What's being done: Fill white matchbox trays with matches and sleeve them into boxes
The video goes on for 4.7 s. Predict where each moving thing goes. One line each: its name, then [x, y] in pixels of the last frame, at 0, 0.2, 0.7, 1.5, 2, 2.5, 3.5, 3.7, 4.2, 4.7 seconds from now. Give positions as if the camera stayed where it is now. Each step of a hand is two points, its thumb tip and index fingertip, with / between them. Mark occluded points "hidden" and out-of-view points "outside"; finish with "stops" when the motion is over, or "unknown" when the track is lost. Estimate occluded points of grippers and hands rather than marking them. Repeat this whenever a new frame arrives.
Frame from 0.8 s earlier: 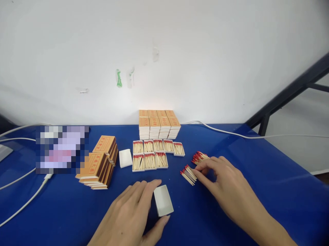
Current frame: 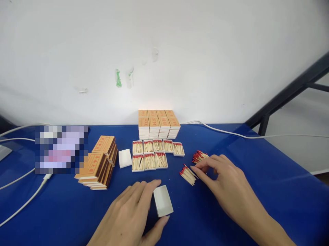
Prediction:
right hand: [193, 165]/[196, 173] [198, 165]/[200, 169] [196, 162]/[187, 165] [196, 166]/[198, 172] [193, 167]/[194, 173] [203, 167]/[207, 170] [195, 166]/[199, 172] [195, 166]/[199, 170] [195, 168]/[196, 172] [193, 163]/[195, 168]

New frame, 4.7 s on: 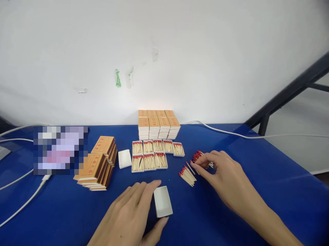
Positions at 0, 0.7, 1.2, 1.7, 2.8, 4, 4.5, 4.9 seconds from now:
right hand: [193, 163]/[196, 168] [193, 165]/[194, 168] [199, 165]/[201, 168] [200, 164]/[202, 169] [200, 165]/[201, 170] [188, 169]/[196, 180] [187, 169]/[197, 180] [191, 161]/[198, 171]

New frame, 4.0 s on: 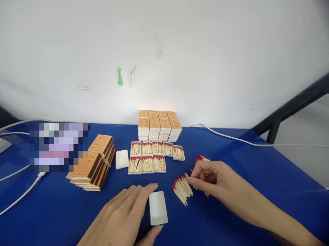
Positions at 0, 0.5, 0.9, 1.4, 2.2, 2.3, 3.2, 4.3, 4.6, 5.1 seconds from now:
left hand: [152, 219]/[157, 188] [149, 219]/[155, 187] [157, 215]/[157, 186] [161, 218]/[158, 188] [160, 218]/[157, 187] [162, 218]/[158, 188] [155, 217]/[156, 187] [162, 217]/[159, 188] [163, 218]/[159, 188] [164, 220]/[158, 188]
right hand: [187, 175]/[196, 188] [186, 175]/[196, 187] [191, 167]/[198, 178] [193, 175]/[197, 183] [188, 174]/[192, 182] [188, 170]/[192, 179] [197, 166]/[201, 174] [193, 177]/[196, 183] [197, 166]/[199, 173] [203, 165]/[204, 168]

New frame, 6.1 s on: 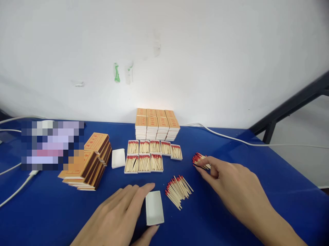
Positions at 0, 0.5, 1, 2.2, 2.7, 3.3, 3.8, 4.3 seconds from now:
red-tipped matchstick: hidden hidden hidden hidden [198, 159] [189, 173] hidden hidden
red-tipped matchstick: hidden hidden hidden hidden hidden hidden [191, 171] [189, 180]
right hand: [200, 167]/[200, 168] [192, 169]/[195, 175] [194, 172]/[197, 176] [190, 170]/[192, 181] [202, 157]/[201, 162] [193, 170]/[197, 177] [196, 171]/[198, 176] [205, 165]/[204, 167]

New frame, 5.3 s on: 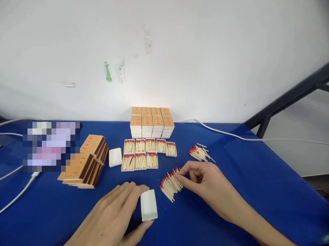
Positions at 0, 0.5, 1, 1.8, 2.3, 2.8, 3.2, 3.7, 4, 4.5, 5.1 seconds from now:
red-tipped matchstick: hidden hidden [190, 161] [184, 181] hidden hidden hidden hidden hidden hidden hidden
red-tipped matchstick: hidden hidden hidden hidden hidden hidden hidden [194, 159] [194, 161] [182, 176] hidden
right hand: [176, 174]/[182, 183] [185, 166]/[191, 172] [194, 162]/[195, 165] [196, 159]/[196, 159] [182, 173]/[187, 180] [187, 185]/[192, 191] [187, 170]/[192, 177] [198, 161]/[198, 163] [196, 160]/[198, 161] [180, 175]/[183, 181] [196, 159]/[197, 161]

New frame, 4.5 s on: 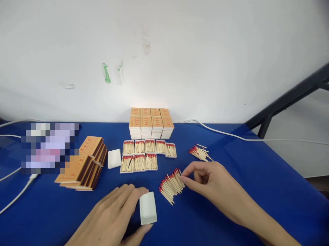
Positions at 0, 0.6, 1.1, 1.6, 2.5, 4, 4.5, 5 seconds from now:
right hand: [180, 177]/[183, 183] [196, 161]/[197, 162] [192, 162]/[195, 166] [187, 163]/[190, 168] [189, 161]/[195, 167] [185, 169]/[189, 175] [196, 161]/[197, 163] [195, 159]/[196, 159]

